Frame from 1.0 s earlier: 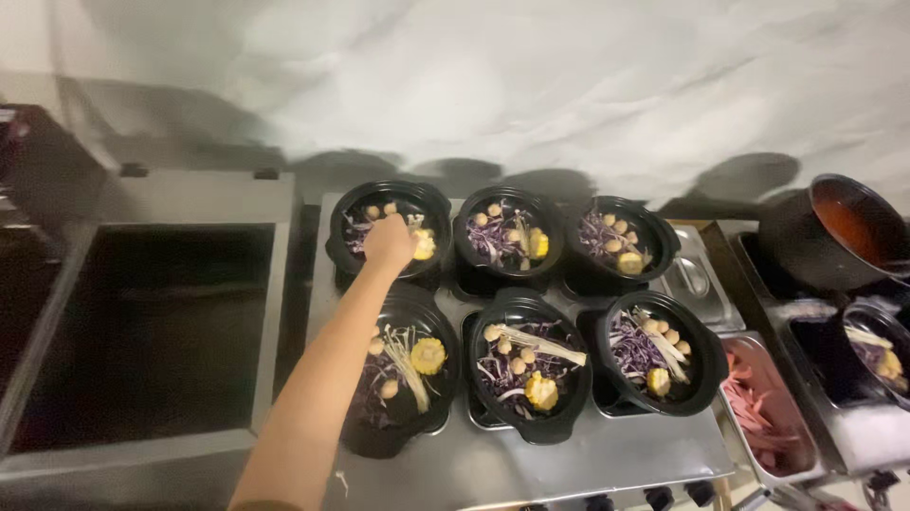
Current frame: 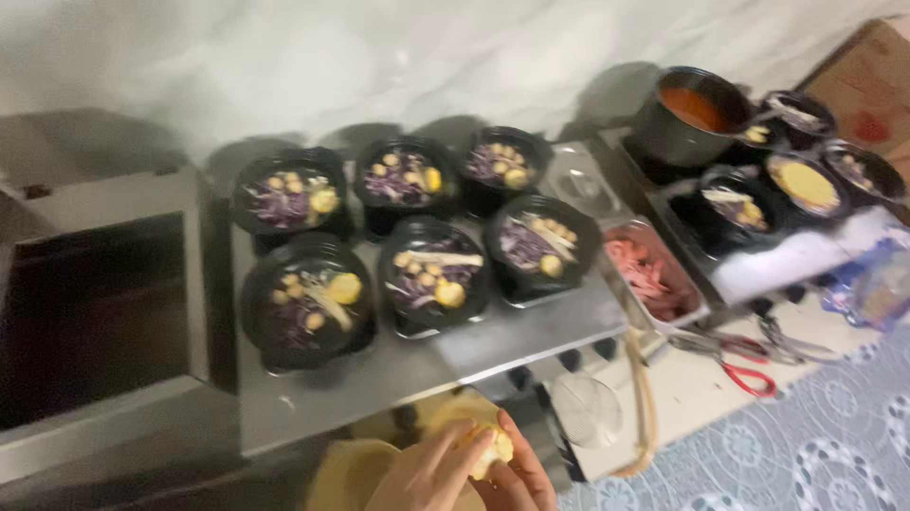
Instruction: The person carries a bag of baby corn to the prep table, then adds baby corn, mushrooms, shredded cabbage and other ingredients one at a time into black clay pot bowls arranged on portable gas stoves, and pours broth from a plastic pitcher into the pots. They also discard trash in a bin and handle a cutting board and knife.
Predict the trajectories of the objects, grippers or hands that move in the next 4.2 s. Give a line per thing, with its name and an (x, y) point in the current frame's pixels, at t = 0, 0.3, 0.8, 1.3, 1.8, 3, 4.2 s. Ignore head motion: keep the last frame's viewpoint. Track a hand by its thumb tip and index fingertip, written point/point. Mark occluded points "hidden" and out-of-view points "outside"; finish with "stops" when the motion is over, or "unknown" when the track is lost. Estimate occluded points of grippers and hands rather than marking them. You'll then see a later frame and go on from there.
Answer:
yellow corn cob slice: (491, 450) outside outside outside outside hidden hidden
left hand: (471, 485)/(487, 426) outside/(647, 501) outside outside outside outside outside
right hand: (497, 463)/(502, 418) outside/(638, 482) outside outside outside outside outside

